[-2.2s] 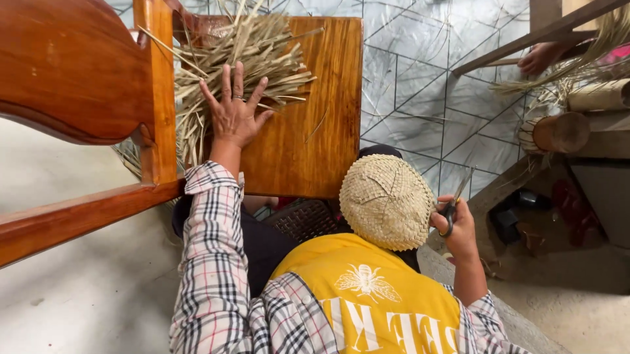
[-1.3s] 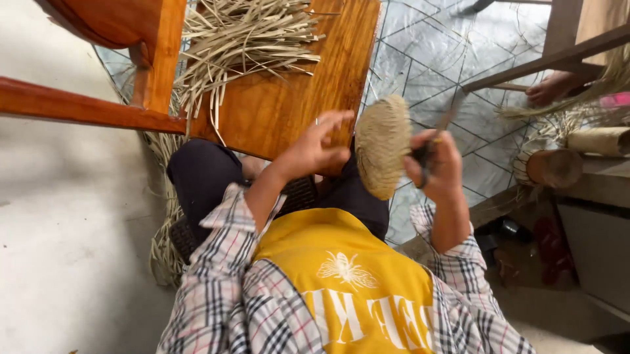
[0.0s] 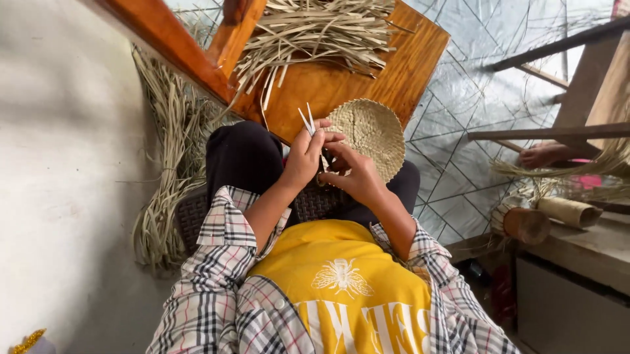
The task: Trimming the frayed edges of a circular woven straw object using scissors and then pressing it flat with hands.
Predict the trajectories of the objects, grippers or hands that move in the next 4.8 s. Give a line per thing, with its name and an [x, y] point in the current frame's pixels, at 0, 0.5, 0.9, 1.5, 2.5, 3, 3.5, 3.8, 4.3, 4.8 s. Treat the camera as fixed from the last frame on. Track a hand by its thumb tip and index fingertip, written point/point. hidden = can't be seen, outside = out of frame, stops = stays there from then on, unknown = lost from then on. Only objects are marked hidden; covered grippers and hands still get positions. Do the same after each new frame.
round woven straw mat: [365, 141] [365, 141] [365, 141] [365, 141] [379, 133] [378, 130] [377, 130] [386, 129] stops
black and yellow scissors: [317, 141] [437, 72] [410, 75] stops
pile of straw trimmings: [313, 34] [313, 34] [313, 34] [313, 34] [313, 34] [370, 10] [367, 6] [370, 37] stops
left hand: [323, 133]/[332, 122] [112, 234]/[106, 220] [147, 314]/[141, 306] [181, 284]/[179, 271] [375, 160]/[376, 109] [378, 88]/[372, 72] [375, 85]/[371, 62] [388, 129]/[390, 101] [373, 136]/[375, 101] [371, 128]/[374, 99]
right hand: [319, 176]/[326, 144] [429, 86]/[438, 75] [422, 80]/[424, 83] [418, 145]/[426, 133] [371, 136]/[390, 113] [371, 132]/[391, 109] [370, 132]/[388, 109] [383, 132]/[398, 112] [389, 120]/[391, 95] [360, 180]/[390, 142]

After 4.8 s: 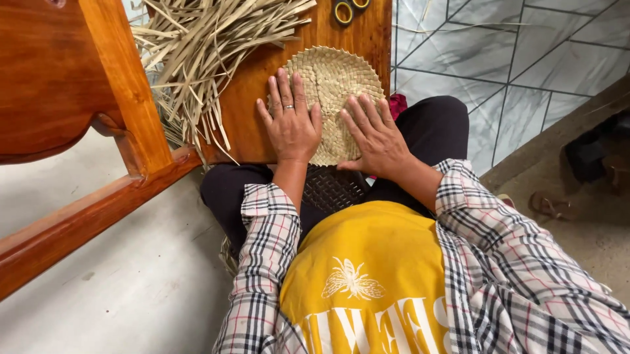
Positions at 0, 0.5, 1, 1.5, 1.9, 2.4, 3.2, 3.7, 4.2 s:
round woven straw mat: [329, 104] [328, 114] [329, 118] [336, 114] [331, 116] [338, 119] [342, 129] [341, 127] [340, 117]
left hand: [317, 103]/[296, 74] [304, 114]/[300, 95] [296, 138]/[283, 114] [334, 136]/[324, 108] [340, 123]/[327, 89] [343, 125]/[331, 88] [358, 126]/[359, 93] [356, 122]/[357, 91] [354, 113]/[350, 82]
right hand: [333, 167]/[342, 108] [346, 168]/[338, 141] [358, 111]/[371, 93] [331, 134]/[337, 93] [358, 81]/[357, 70] [359, 88]/[393, 39] [366, 93]/[377, 95] [383, 117]/[393, 114] [392, 136]/[395, 123]

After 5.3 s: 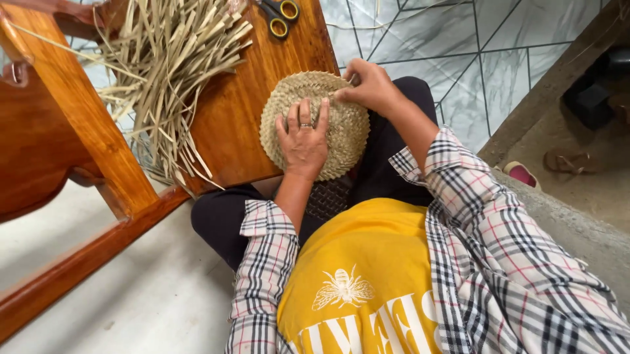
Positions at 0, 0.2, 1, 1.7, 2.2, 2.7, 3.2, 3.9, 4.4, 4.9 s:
round woven straw mat: [315, 125] [311, 131] [311, 129] [305, 130] [304, 128] [302, 122] [305, 122] [297, 120] [294, 113] [281, 119]
left hand: [316, 125]/[325, 104] [314, 120]/[323, 102] [311, 113]/[317, 96] [326, 120]/[318, 91] [329, 123]/[317, 94] [326, 112]/[305, 84] [327, 116]/[303, 88] [316, 113]/[287, 90] [315, 118]/[293, 94] [290, 123]/[281, 93]
right hand: [337, 99]/[347, 85] [348, 117]/[356, 107] [343, 119]/[350, 104] [349, 120]/[355, 116] [343, 119]/[356, 108] [344, 118]/[352, 105] [338, 103]/[342, 79] [343, 93]/[345, 64] [312, 116]/[307, 78] [308, 110]/[305, 80]

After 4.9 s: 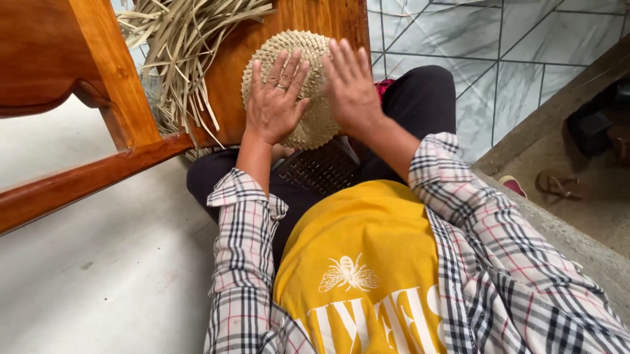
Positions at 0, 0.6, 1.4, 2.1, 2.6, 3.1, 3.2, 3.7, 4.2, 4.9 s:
round woven straw mat: [297, 89] [303, 87] [305, 82] [328, 95] [327, 95] [327, 107] [330, 98] [337, 99] [331, 105] [338, 97]
left hand: [306, 96]/[302, 62] [306, 92]/[286, 64] [347, 114]/[328, 79] [360, 89]/[362, 58] [357, 96]/[355, 63] [359, 102]/[353, 69] [364, 127]/[358, 86] [346, 147]/[357, 143] [278, 126]/[267, 111] [344, 109]/[321, 74]
right hand: [327, 85]/[331, 52] [299, 96]/[300, 63] [310, 78]/[309, 47] [369, 85]/[385, 83] [367, 102]/[380, 95] [373, 112]/[384, 103] [373, 104]/[385, 97] [374, 110]/[388, 98] [366, 99]/[377, 76] [385, 76]/[385, 81]

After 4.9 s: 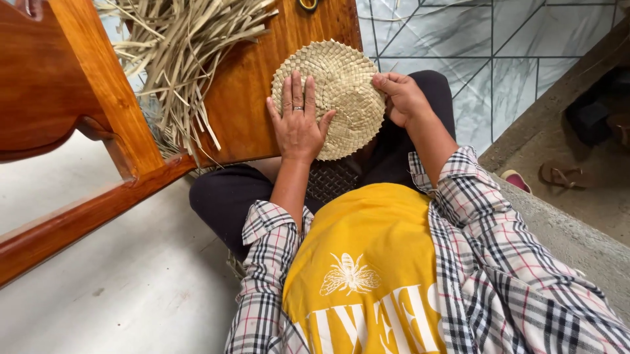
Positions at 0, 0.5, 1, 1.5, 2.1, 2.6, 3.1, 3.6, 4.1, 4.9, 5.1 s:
round woven straw mat: [329, 100] [324, 95] [320, 97] [325, 96] [326, 96] [330, 92] [327, 77] [329, 81] [327, 83] [324, 90] [318, 82]
left hand: [335, 111]/[310, 79] [333, 108]/[310, 78] [346, 116]/[331, 82] [361, 126]/[344, 85] [333, 102]/[321, 72] [359, 122]/[334, 82] [368, 120]/[346, 81] [367, 126]/[348, 87] [358, 121]/[344, 87] [344, 131]/[343, 99] [335, 105]/[326, 77]
right hand: [375, 76]/[376, 81] [370, 111]/[370, 106] [370, 101]/[370, 100] [365, 81]/[371, 82] [377, 97]/[380, 100] [378, 63]/[377, 86] [369, 111]/[376, 113] [378, 94]/[384, 97] [364, 121]/[374, 120] [369, 100]/[374, 100] [362, 116]/[373, 112]

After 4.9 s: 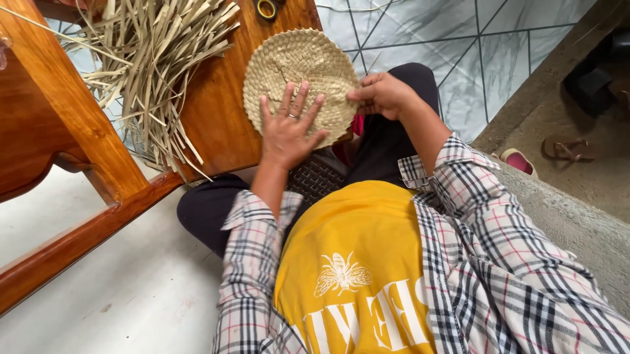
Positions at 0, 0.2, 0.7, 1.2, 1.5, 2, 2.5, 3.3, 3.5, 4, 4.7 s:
round woven straw mat: [301, 89] [294, 82] [301, 84] [303, 83] [303, 80] [305, 82] [306, 87] [300, 90] [299, 93] [306, 89] [315, 97]
left hand: [327, 128]/[321, 96] [314, 103]/[302, 76] [342, 115]/[319, 80] [338, 113]/[321, 80] [335, 110]/[320, 76] [336, 116]/[321, 72] [333, 121]/[331, 85] [328, 104]/[309, 72] [337, 109]/[315, 74] [341, 117]/[313, 75] [315, 107]/[280, 73]
right hand: [348, 94]/[353, 93] [342, 110]/[353, 105] [350, 87]/[357, 91] [346, 108]/[351, 100] [352, 119]/[349, 106] [352, 123]/[347, 107] [352, 104]/[351, 95] [340, 123]/[343, 98] [352, 80]/[352, 80] [352, 62]/[354, 56] [325, 83]/[325, 48]

